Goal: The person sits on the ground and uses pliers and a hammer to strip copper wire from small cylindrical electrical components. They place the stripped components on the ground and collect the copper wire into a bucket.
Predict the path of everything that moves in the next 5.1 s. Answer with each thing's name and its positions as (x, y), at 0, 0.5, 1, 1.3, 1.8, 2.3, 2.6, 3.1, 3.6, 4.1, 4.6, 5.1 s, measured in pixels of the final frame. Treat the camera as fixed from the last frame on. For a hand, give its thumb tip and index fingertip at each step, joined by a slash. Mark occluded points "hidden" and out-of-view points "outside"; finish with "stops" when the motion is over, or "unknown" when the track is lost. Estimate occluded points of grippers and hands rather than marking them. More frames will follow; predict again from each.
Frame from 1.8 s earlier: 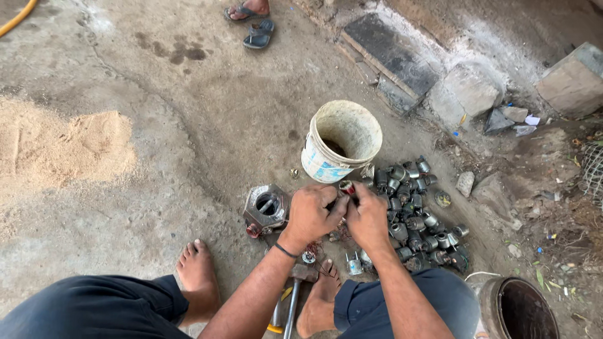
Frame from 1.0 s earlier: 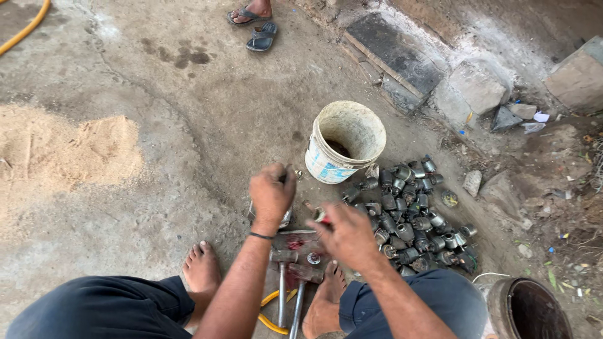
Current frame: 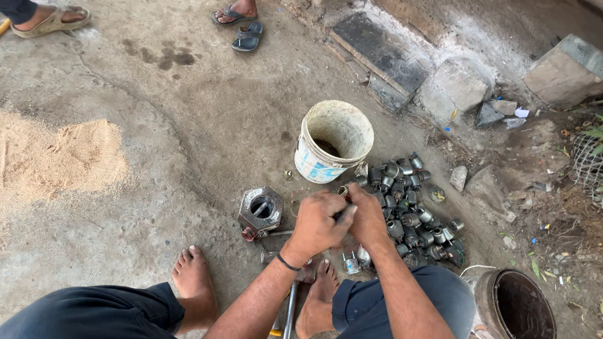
small plastic coil bobbin: (344, 192) (325, 201) (345, 189) (304, 219) (344, 195) (314, 211) (295, 222) (341, 194) (336, 193) (322, 216) (346, 193) (301, 219)
tangled copper wire bundle: (308, 236) (287, 239) (296, 243) (303, 246) (317, 236) (299, 252) (287, 261) (313, 233) (315, 269) (295, 253) (325, 248) (301, 264)
left hand: (353, 213)/(336, 216) (279, 163)/(268, 168) (345, 214)/(338, 209) (301, 185)/(293, 187) (316, 192)/(314, 184) (336, 201)/(329, 199) (272, 167)/(264, 177) (318, 199)/(318, 181) (352, 217)/(339, 220) (285, 170)/(277, 180) (331, 202)/(321, 201) (290, 170)/(278, 177)
right hand: (343, 193)/(343, 185) (316, 204)/(326, 192) (347, 202)/(348, 186) (308, 229)/(312, 218) (335, 199)/(342, 191) (325, 216)/(331, 203) (294, 233)/(296, 212) (332, 201)/(341, 185) (338, 206)/(339, 195) (315, 223)/(325, 204) (341, 200)/(348, 192) (305, 231)/(306, 213)

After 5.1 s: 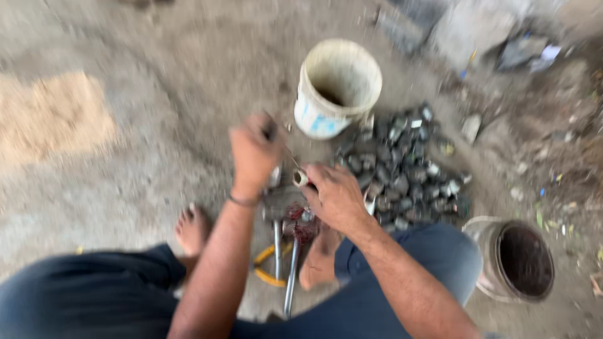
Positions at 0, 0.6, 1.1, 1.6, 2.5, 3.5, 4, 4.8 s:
small plastic coil bobbin: (301, 178) (340, 153) (333, 160) (325, 166) hidden (350, 155) (353, 149) (346, 153)
tangled copper wire bundle: (301, 224) (317, 196) (306, 211) (297, 225) (316, 220) (323, 211) (319, 221) (319, 231)
left hand: (287, 125)/(275, 133) (316, 156)/(315, 145) (346, 160)/(329, 166) (288, 131)/(278, 138) (347, 173)/(335, 172) (336, 156)/(322, 163) (333, 160)/(328, 156) (349, 171)/(344, 165)
right hand: (306, 189)/(306, 171) (331, 160)/(340, 151) (326, 178)/(329, 170) (312, 173)/(328, 165) (327, 172)/(334, 168) (343, 160)/(352, 156) (345, 152)/(356, 156) (329, 163)/(340, 152)

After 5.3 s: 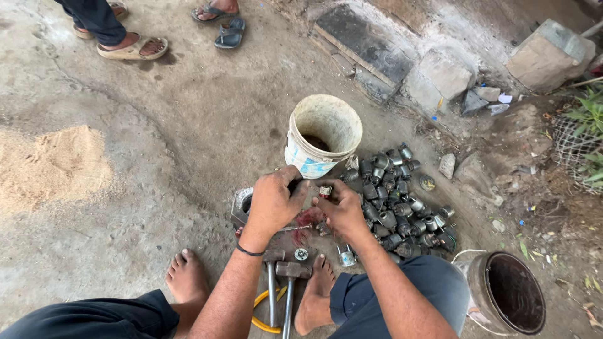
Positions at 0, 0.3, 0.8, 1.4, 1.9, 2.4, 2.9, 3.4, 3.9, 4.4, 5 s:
small plastic coil bobbin: (325, 191) (320, 192) (303, 208) (281, 228) (329, 192) (333, 183) (336, 175) (328, 182) (342, 175) (335, 182) (337, 181)
tangled copper wire bundle: (307, 224) (316, 228) (366, 227) (282, 261) (335, 249) (340, 249) (314, 238) (310, 217) (303, 195) (324, 234) (324, 202)
left hand: (306, 184)/(298, 182) (315, 200)/(303, 195) (327, 209)/(322, 209) (266, 174)/(263, 179) (304, 204)/(308, 183) (333, 207)/(323, 211) (320, 195)/(313, 194) (287, 171)/(266, 186) (290, 175)/(268, 191) (321, 193)/(311, 190) (301, 183)/(297, 173)
right hand: (313, 195)/(315, 179) (314, 197)/(315, 184) (318, 205)/(317, 196) (275, 234)/(287, 218) (321, 192)/(326, 194) (326, 182)/(323, 186) (328, 178)/(333, 174) (334, 185)/(319, 174) (335, 178)/(341, 165) (329, 183)/(324, 180) (335, 186)/(330, 177)

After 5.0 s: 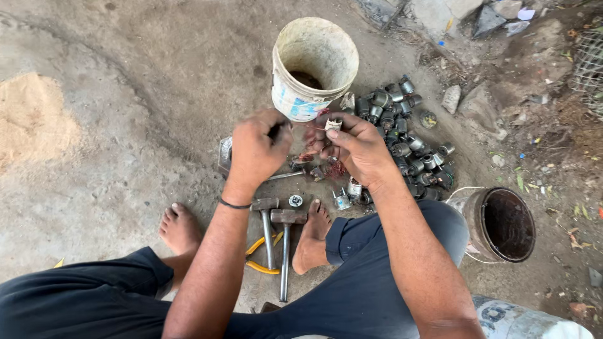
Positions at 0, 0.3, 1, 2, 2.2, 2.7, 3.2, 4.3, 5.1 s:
small plastic coil bobbin: (333, 126) (335, 122) (359, 121) (337, 128) (338, 123) (336, 133) (338, 130) (349, 116) (309, 144)
tangled copper wire bundle: (318, 151) (319, 181) (329, 148) (324, 168) (325, 197) (310, 151) (294, 220) hidden (294, 164)
left hand: (292, 131)/(287, 119) (325, 152)/(319, 147) (304, 145)/(300, 142) (294, 143)/(299, 134) (325, 148)/(313, 151) (296, 147)/(291, 139) (332, 169)/(330, 165) (332, 182)/(335, 179) (296, 142)/(301, 141)
right hand: (330, 132)/(324, 122) (331, 121)/(330, 117) (362, 117)/(358, 109) (336, 131)/(330, 121) (334, 125)/(332, 122) (336, 139)/(330, 117) (337, 119)/(342, 122) (349, 115)/(348, 110) (314, 150)/(312, 142)

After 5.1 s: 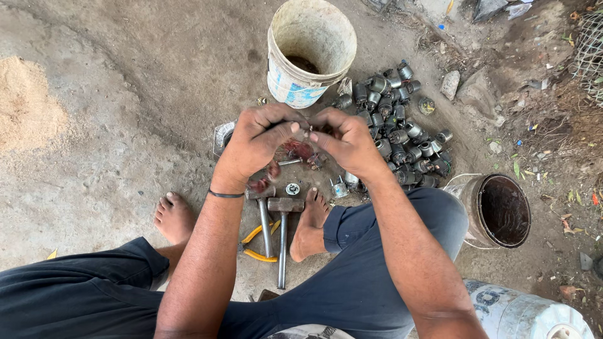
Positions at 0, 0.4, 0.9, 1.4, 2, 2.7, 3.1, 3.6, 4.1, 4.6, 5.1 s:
small plastic coil bobbin: (309, 131) (309, 133) (306, 129) (304, 133) (296, 131) hidden hidden hidden (292, 161) (295, 134) (319, 128)
tangled copper wire bundle: (294, 151) (297, 169) (289, 140) (281, 177) (288, 158) (309, 162) (297, 182) (326, 147) (258, 128) (254, 117) (256, 137)
left hand: (296, 128)/(301, 128) (293, 122)/(300, 119) (290, 112)/(296, 111) (276, 104)/(244, 71) (285, 104)/(267, 120) (303, 123)/(299, 123) (305, 130)/(303, 123) (313, 159)/(310, 119) (255, 110)/(254, 111) (249, 107)/(229, 95) (311, 147)/(312, 110)
right hand: (314, 137)/(312, 129) (305, 144)/(304, 121) (303, 135)/(303, 124) (303, 140)/(302, 124) (301, 137)/(298, 133) (318, 118)/(320, 126) (307, 130)/(317, 132) (370, 88)/(371, 101) (312, 134)/(319, 111) (285, 150)/(293, 120) (313, 135)/(327, 121)

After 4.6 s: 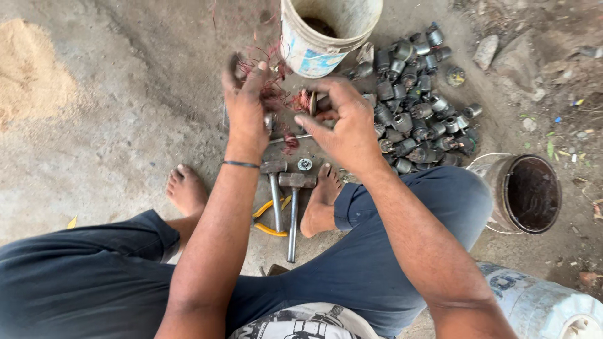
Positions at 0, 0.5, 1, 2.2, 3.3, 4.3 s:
small plastic coil bobbin: (310, 102) (336, 96) (356, 84) hidden hidden hidden
tangled copper wire bundle: (267, 83) (268, 104) (246, 79) (186, 74) (319, 91) (285, 79)
left hand: (261, 71)/(240, 57) (327, 117)/(329, 75) (275, 64)/(269, 59) (151, 36)/(178, 65) (297, 99)/(291, 77) (258, 52)/(283, 74)
right hand: (299, 118)/(308, 85) (329, 103)/(345, 88) (357, 92)/(358, 63) (331, 115)/(333, 88) (319, 109)/(329, 75) (320, 102)/(322, 84)

